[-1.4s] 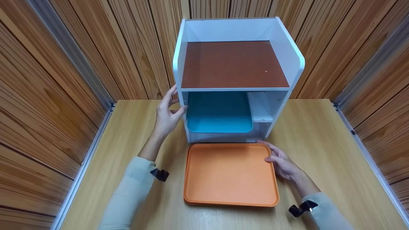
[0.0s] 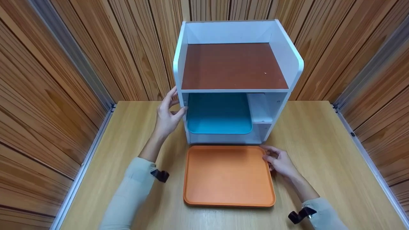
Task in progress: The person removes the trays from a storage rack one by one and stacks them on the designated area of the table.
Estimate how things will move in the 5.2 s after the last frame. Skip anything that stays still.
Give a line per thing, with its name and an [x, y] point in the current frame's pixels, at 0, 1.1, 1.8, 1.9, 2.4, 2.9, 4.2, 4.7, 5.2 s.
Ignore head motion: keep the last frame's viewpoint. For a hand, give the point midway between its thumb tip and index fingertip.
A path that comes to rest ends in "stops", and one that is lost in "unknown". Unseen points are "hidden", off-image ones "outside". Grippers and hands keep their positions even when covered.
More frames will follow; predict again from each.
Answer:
teal plastic tray: [219, 107] [219, 107] [219, 107] [219, 107] [219, 107] [219, 107] [222, 110] [229, 113] [232, 118]
right hand: [264, 152] [274, 145] [272, 138] [270, 137] [256, 135] [246, 130] [244, 124] [261, 129] [269, 135]

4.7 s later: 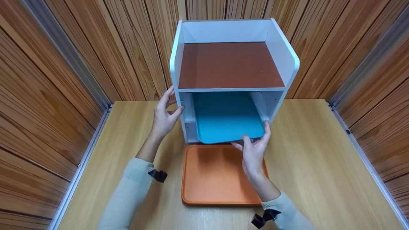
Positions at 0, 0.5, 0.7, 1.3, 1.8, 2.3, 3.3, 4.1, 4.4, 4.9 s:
teal plastic tray: [226, 112] [229, 117] [230, 120] [233, 126] [235, 131] [236, 136] [235, 155] [232, 167] [230, 171] [229, 173]
right hand: [259, 128] [266, 133] [271, 134] [281, 136] [284, 132] [284, 130] [278, 133] [269, 143] [266, 147] [264, 148]

